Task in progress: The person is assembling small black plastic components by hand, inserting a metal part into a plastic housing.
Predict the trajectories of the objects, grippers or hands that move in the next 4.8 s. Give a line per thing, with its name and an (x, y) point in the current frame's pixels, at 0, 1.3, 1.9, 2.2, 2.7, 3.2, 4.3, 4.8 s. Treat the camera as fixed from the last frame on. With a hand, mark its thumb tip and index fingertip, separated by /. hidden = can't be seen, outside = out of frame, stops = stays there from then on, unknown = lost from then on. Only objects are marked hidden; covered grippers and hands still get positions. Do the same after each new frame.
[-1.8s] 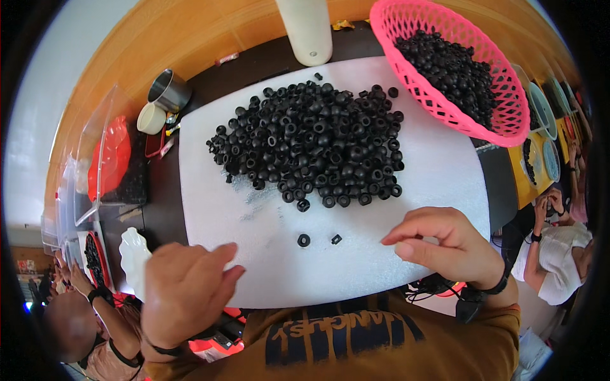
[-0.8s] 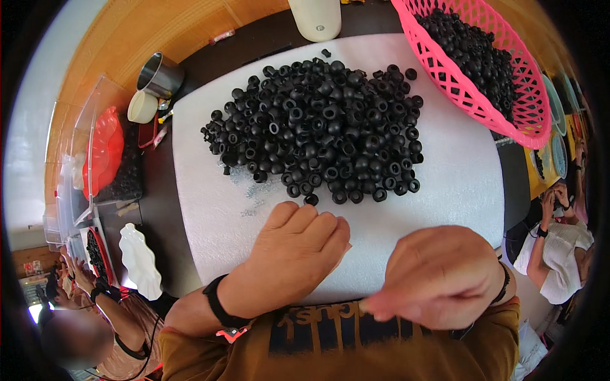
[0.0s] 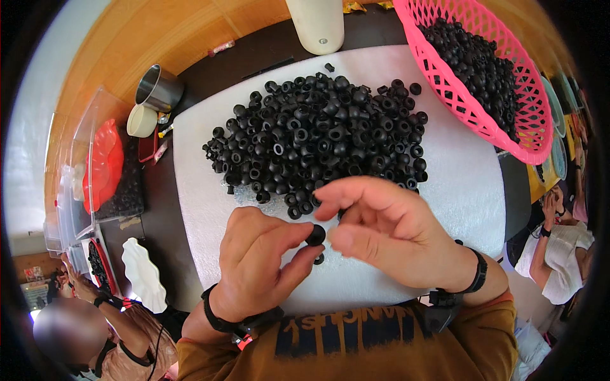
round black plastic housing: (315, 235) (332, 227) (321, 241) (322, 246) (325, 235) (348, 220) (319, 235) (319, 236)
small metal spring: hidden hidden (297, 244) (311, 247) (320, 234) (344, 219) (311, 237) hidden
small black plastic plunger: (348, 250) (348, 250) hidden hidden hidden hidden (299, 240) (305, 239)
left hand: (310, 246)/(304, 230) (285, 253)/(296, 235) (287, 250)/(293, 235) (302, 256)/(308, 236) (302, 251)/(310, 225) (345, 268)/(355, 251) (305, 248)/(292, 231) (301, 245)/(298, 228)
right hand: (337, 233)/(325, 201) (334, 245)/(320, 218) (323, 257)/(310, 235) (323, 265)/(311, 241) (337, 248)/(314, 227) (356, 245)/(327, 209) (326, 251)/(309, 229) (321, 250)/(311, 227)

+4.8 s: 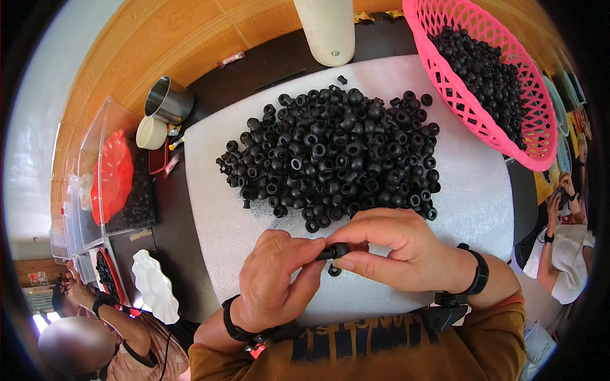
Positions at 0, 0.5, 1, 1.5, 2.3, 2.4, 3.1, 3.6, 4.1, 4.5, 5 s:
left hand: (320, 259)/(319, 243) (316, 259)/(316, 243) (315, 262)/(319, 243) (321, 266)/(325, 241) (325, 255)/(326, 237) (325, 252)/(326, 235) (318, 264)/(328, 239) (314, 267)/(326, 249) (326, 268)/(335, 245) (325, 258)/(327, 238) (342, 268)/(317, 257)
right hand: (342, 264)/(332, 242) (340, 268)/(337, 242) (337, 275)/(335, 254) (336, 272)/(336, 254) (336, 272)/(335, 261) (335, 269)/(333, 260) (336, 272)/(332, 257) (335, 279)/(339, 260) (335, 278)/(335, 269) (336, 258)/(326, 254) (335, 268)/(331, 263)

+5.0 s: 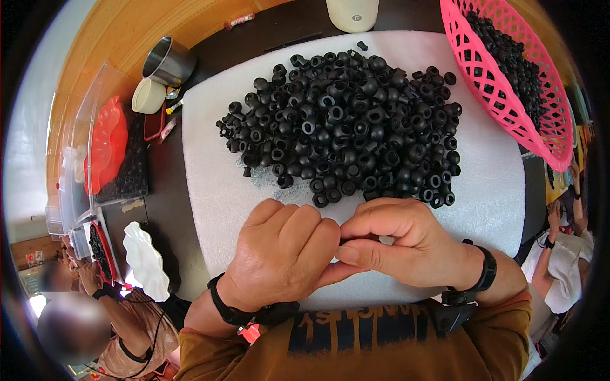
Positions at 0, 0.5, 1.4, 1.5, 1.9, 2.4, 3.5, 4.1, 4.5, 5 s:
round black plastic housing: (341, 237) (338, 242) (349, 255) (352, 257) (351, 257) (344, 260) hidden hidden hidden hidden
small black plastic plunger: hidden (330, 238) (338, 248) (340, 253) (337, 260) (333, 265) hidden hidden hidden hidden
round black plastic housing: hidden hidden hidden hidden hidden hidden (340, 247) (333, 242) (343, 247) (355, 239)
left hand: (350, 251)/(325, 237) (349, 250)/(312, 241) (355, 267)/(332, 245) (346, 261)/(333, 247) (337, 267)/(323, 258) (339, 266)/(323, 262) (333, 254)/(326, 239) (326, 255)/(325, 237) (336, 253)/(339, 234) (317, 249)/(320, 236)
right hand: (346, 251)/(341, 245) (352, 244)/(342, 259) (366, 258)/(353, 259) (362, 268)/(358, 258) (361, 269)/(361, 253) (353, 270)/(345, 246) (526, 151)/(430, 143) (377, 226)/(382, 220) (354, 259)/(348, 245) (363, 247)/(345, 237)

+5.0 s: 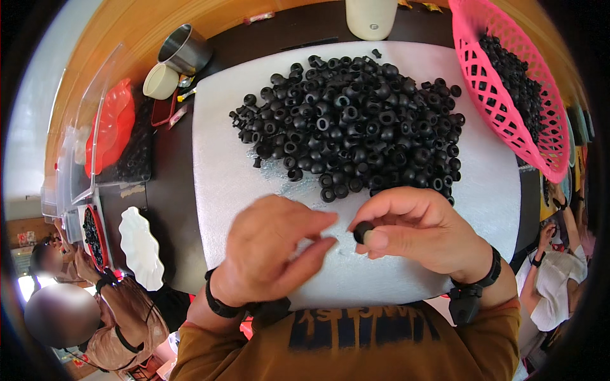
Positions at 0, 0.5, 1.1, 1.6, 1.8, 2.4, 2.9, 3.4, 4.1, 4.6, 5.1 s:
round black plastic housing: (363, 232) (384, 212) (366, 225) (355, 233) (353, 234) (350, 244) (340, 321) (338, 333) (337, 327) stops
small metal spring: hidden hidden (335, 226) (336, 235) (339, 232) (338, 242) (337, 289) (334, 337) (332, 330) stops
left hand: (324, 241)/(331, 227) (292, 208)/(288, 200) (322, 230)/(320, 219) (321, 240)/(329, 227) (321, 236)/(334, 227) (333, 256)/(336, 242) (339, 324)/(334, 322) (321, 291)/(312, 279) (345, 204)/(358, 180) (354, 188)/(363, 170) (349, 191)/(352, 174)
right hand: (372, 240)/(354, 229) (391, 222)/(377, 202) (379, 230)/(363, 214) (365, 242)/(349, 229) (361, 247)/(348, 230) (360, 253)/(344, 243) (358, 327)/(329, 327) (352, 342)/(335, 335) (350, 336)/(338, 325) stops

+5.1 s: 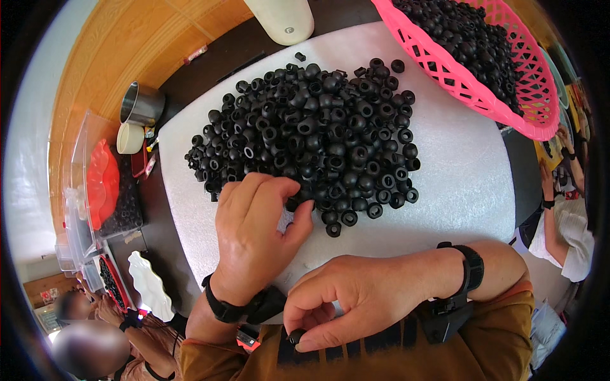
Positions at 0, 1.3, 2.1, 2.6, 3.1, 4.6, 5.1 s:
round black plastic housing: (296, 337) (298, 322) (305, 336) (310, 349) hidden (339, 346) (331, 319)
small metal spring: (292, 340) (294, 325) hidden hidden hidden (336, 351) (327, 322)
black ball-shaped cord lock: hidden (300, 237) (322, 238) (391, 260) hidden hidden hidden
left hand: (299, 205)/(292, 191) (313, 250)/(292, 209) (325, 246)/(314, 216) (387, 275)/(402, 223) (438, 82)/(415, 15) (280, 240)/(282, 227) (274, 255)/(275, 240)
right hand: (305, 348)/(302, 336) (306, 334)/(304, 323) (311, 347)/(308, 336) (319, 362)/(314, 346) (329, 362)/(321, 349) (348, 351)/(334, 342) (340, 328)/(325, 315)

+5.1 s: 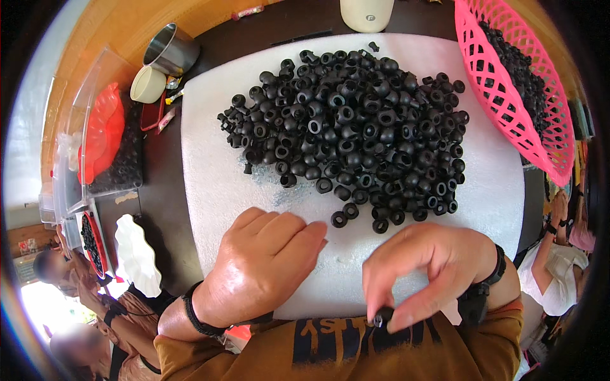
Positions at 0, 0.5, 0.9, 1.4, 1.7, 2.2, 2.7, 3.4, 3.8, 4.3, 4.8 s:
round black plastic housing: (383, 317) (487, 168) (472, 158) (465, 163) (456, 171) (413, 204) (383, 224) (372, 223) (371, 222) (372, 223) (368, 229)
small metal spring: (378, 321) (488, 158) (474, 149) (465, 155) (456, 163) (411, 200) (378, 222) (365, 223) hidden hidden hidden
small black plastic plunger: hidden hidden hidden hidden hidden (343, 206) (350, 212) (355, 217) (356, 217) (360, 221) (359, 228)
left hand: (307, 245)/(317, 229) (335, 233)/(345, 219) (349, 215)/(370, 198) (342, 216)/(359, 203) (361, 203)/(374, 183) (343, 214)/(347, 189) (341, 220)/(350, 196) (353, 219)/(346, 204) (355, 222)/(351, 208) (341, 225)/(354, 207) (342, 235)/(358, 214)
right hand: (393, 327)/(376, 313) (510, 162)/(465, 163) (496, 150)/(456, 148) (489, 157)/(446, 151) (479, 172)/(443, 162) (421, 217)/(409, 196) (388, 240)/(380, 220) (375, 243)/(372, 223) (369, 240)/(376, 223) (368, 241)/(381, 224) (364, 244)/(376, 234)

